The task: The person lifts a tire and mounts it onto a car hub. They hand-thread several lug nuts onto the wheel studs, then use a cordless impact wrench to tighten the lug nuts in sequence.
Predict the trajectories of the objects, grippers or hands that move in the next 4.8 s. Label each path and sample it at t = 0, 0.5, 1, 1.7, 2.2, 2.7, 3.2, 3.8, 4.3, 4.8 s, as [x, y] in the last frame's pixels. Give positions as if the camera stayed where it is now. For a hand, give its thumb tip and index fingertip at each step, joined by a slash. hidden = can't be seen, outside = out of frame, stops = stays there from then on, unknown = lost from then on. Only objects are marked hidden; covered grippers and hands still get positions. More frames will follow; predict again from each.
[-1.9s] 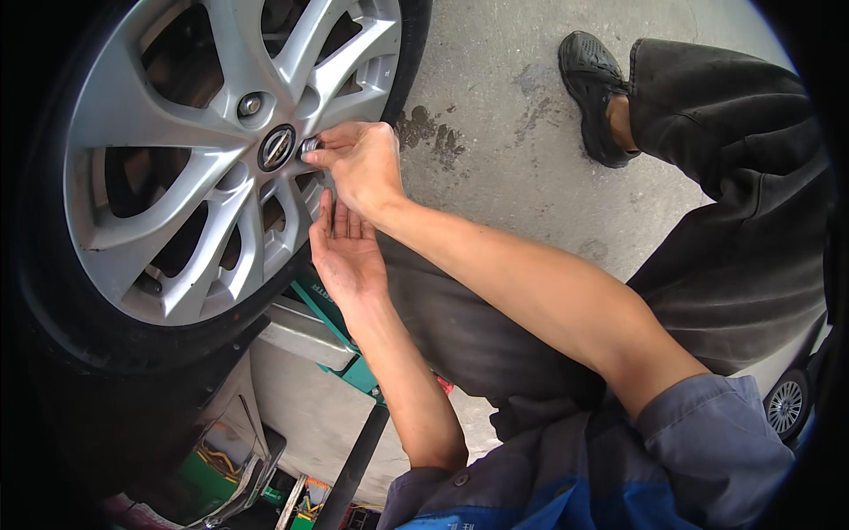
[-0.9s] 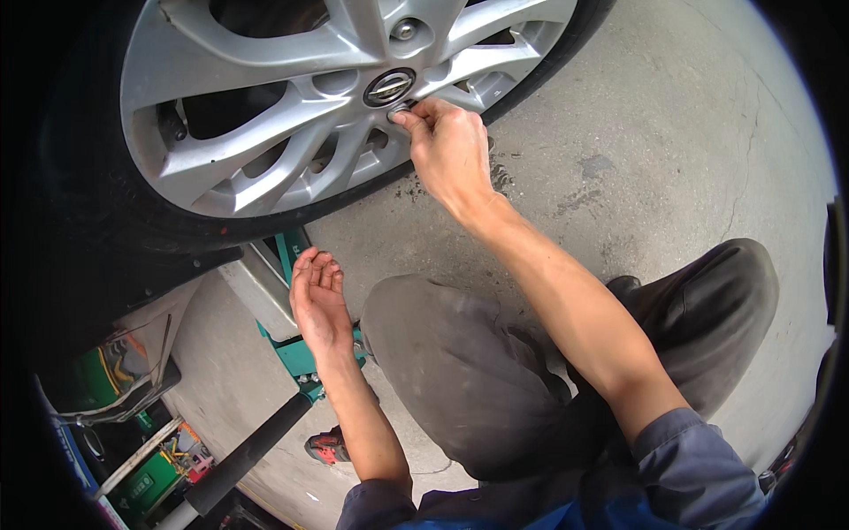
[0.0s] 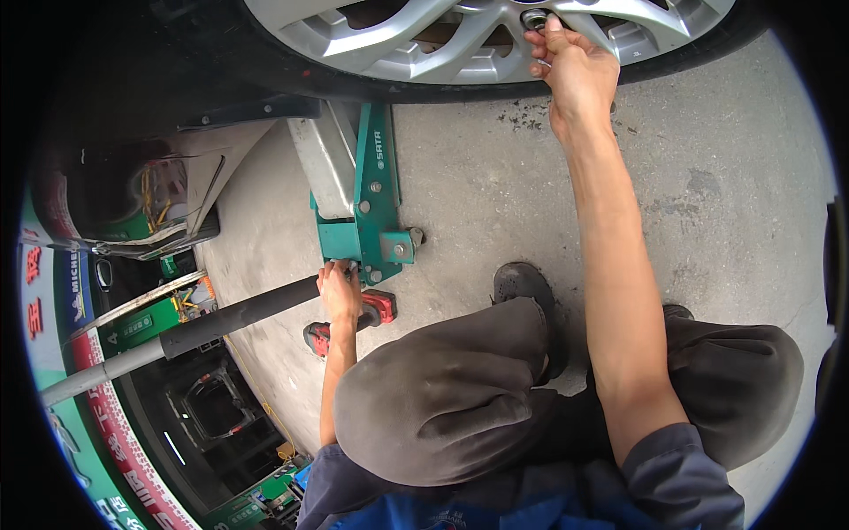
chrome lug nut: hidden [341, 272] [388, 208] [479, 169] [494, 79] hidden hidden hidden hidden [515, 68]
left hand: [348, 275]/[343, 267] [345, 272]/[338, 270] [385, 210]/[385, 204] [475, 161]/[482, 153] [477, 38]/[508, 40] [499, 23]/[538, 30] [503, 16]/[534, 25] [497, 20]/[529, 24] [495, 18]/[525, 23] [503, 13]/[525, 25]
right hand: [548, 21]/[538, 33] [538, 23]/[523, 45] [529, 29]/[523, 53] [528, 36]/[533, 52] [526, 24]/[502, 42] [535, 26]/[521, 53] [536, 48]/[539, 34] [538, 22]/[525, 24] [520, 40]/[520, 33] [540, 50]/[539, 35]

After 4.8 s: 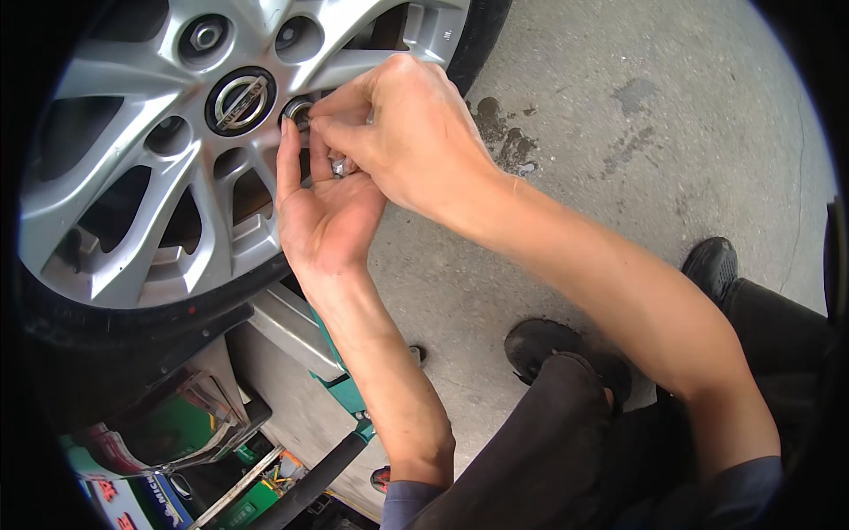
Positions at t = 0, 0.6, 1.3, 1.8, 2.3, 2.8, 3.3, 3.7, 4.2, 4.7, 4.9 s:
metal lug socket: [299, 114] [299, 111] [297, 110] [303, 111] [308, 107] [297, 116] [296, 113] [301, 108] [368, 207] stops
chrome lug nut: [340, 167] [340, 167] [337, 165] [341, 167] [344, 170] [336, 166] [330, 186] [326, 202] [321, 222] [319, 223] [315, 238]
left hand: [282, 127]/[313, 117] [279, 135]/[311, 119] [271, 142]/[307, 116] [283, 139]/[320, 112] [291, 122]/[322, 114] [283, 144]/[315, 122] [284, 140]/[324, 113] [334, 208]/[348, 179] [294, 237]/[302, 196] [316, 240]/[293, 204] [304, 258]/[298, 220]
right hand: [333, 134]/[327, 116] [305, 117]/[301, 131] [300, 113]/[306, 128] [325, 134]/[320, 125] [336, 140]/[325, 117] [300, 109]/[300, 125] [325, 139]/[335, 135] [313, 107]/[318, 127] [396, 199]/[394, 200] [388, 212]/[377, 173] [394, 222]/[382, 181]

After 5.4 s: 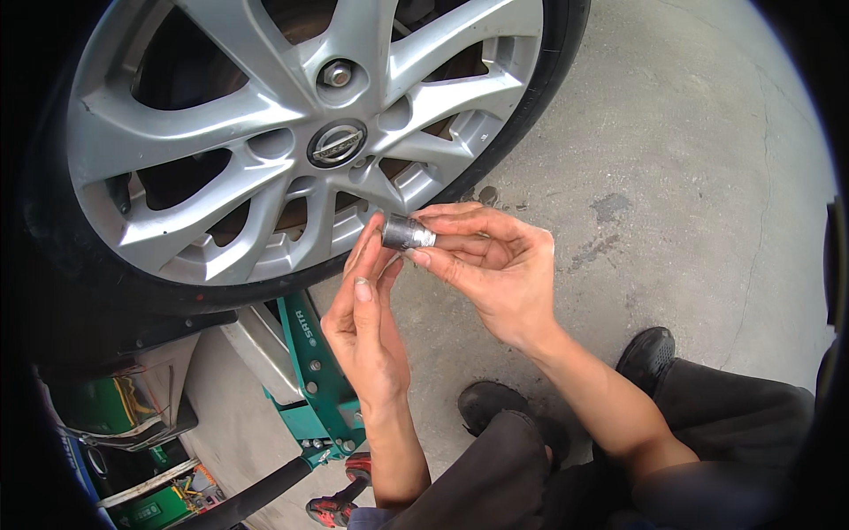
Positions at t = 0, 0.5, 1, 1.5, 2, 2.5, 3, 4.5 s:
metal lug socket: [407, 235] [382, 116] [394, 105] [407, 106] [402, 114] [399, 116] [403, 111] [394, 110]
left hand: [355, 279]/[371, 239] [381, 250]/[393, 229] [393, 260]/[403, 239] [413, 285]/[423, 272] [410, 286]/[420, 271] [385, 136]/[446, 122] [386, 121]/[421, 110] [376, 130]/[427, 105]
right hand: [424, 255]/[426, 222] [390, 128]/[397, 105] [384, 126]/[412, 108] [414, 115]/[418, 93] [403, 132]/[417, 108] [394, 122]/[411, 106] [419, 128]/[425, 113] [410, 125]/[419, 114]

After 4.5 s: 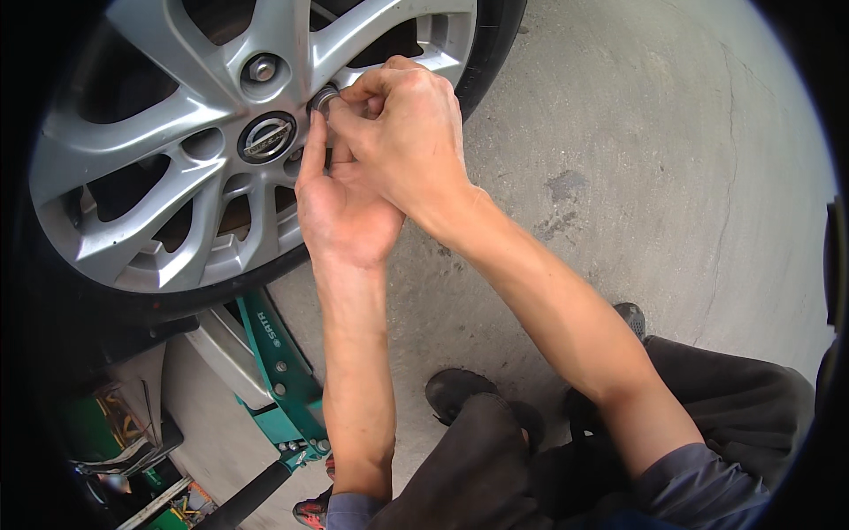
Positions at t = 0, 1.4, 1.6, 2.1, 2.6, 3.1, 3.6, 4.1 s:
left hand: [309, 123]/[357, 93] [296, 115]/[340, 97] [299, 128]/[345, 102] [300, 127]/[338, 102] [295, 118]/[340, 104] [333, 285]/[343, 266] [295, 399]/[296, 390] [295, 448]/[289, 450]
right hand: [342, 115]/[352, 103] [335, 124]/[337, 109] [341, 129]/[347, 111] [336, 129]/[339, 112] [339, 133]/[342, 113] [331, 114]/[350, 102] [311, 105]/[350, 120] [328, 101]/[337, 103]

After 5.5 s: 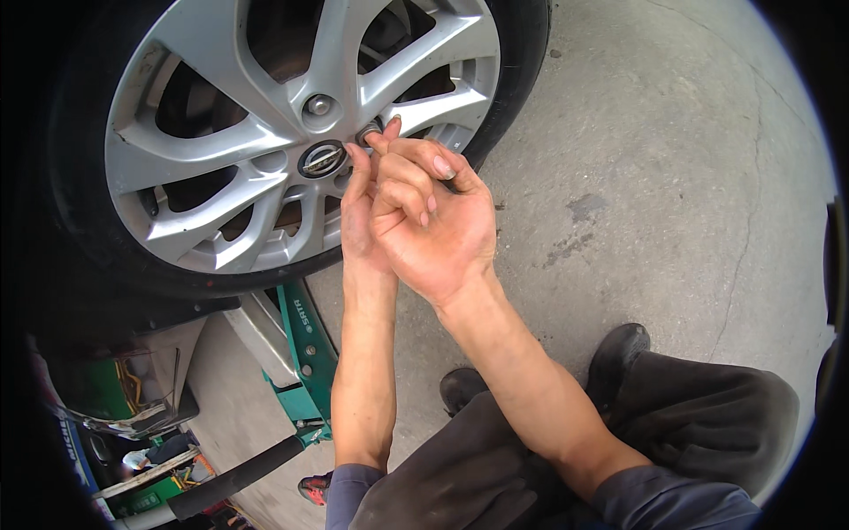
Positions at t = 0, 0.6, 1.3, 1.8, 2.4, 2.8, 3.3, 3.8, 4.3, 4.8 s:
chrome lug nut: hidden hidden [386, 196] [392, 196] [384, 193] [384, 195] [383, 192] [382, 192] [377, 195] [388, 224]
left hand: [332, 152]/[401, 125] [359, 140]/[389, 123] [358, 149]/[381, 159] [370, 145]/[380, 161] [357, 141]/[365, 165] [358, 138]/[368, 159] [354, 144]/[372, 146] [356, 136]/[364, 165] [349, 139]/[355, 161] [359, 180]/[365, 199]
right hand: [446, 143]/[402, 128] [415, 146]/[415, 134] [378, 138]/[383, 143] [381, 146]/[391, 147] [375, 138]/[382, 131] [378, 137]/[380, 129] [382, 136]/[384, 129] [381, 147]/[389, 142] [379, 135]/[384, 134] [384, 129]/[388, 129]

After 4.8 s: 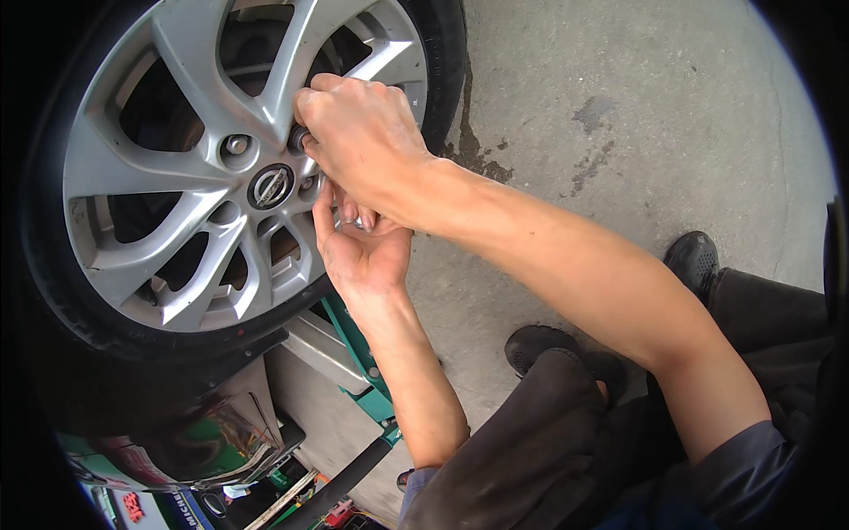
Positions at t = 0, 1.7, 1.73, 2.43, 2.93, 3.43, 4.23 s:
chrome lug nut: [359, 221] [444, 276] [446, 275] [459, 275] [467, 275] stops
left hand: [325, 186]/[337, 202] [424, 249]/[426, 246] [425, 248]/[428, 245] [430, 258]/[455, 235] [442, 250]/[459, 239] [438, 257]/[459, 238] [453, 251]/[458, 259]
right hand: [318, 130]/[324, 127] [314, 157]/[322, 158] [311, 154]/[318, 162] [317, 161]/[326, 168] [324, 149]/[324, 137] [311, 139]/[329, 138] [312, 152]/[327, 142]

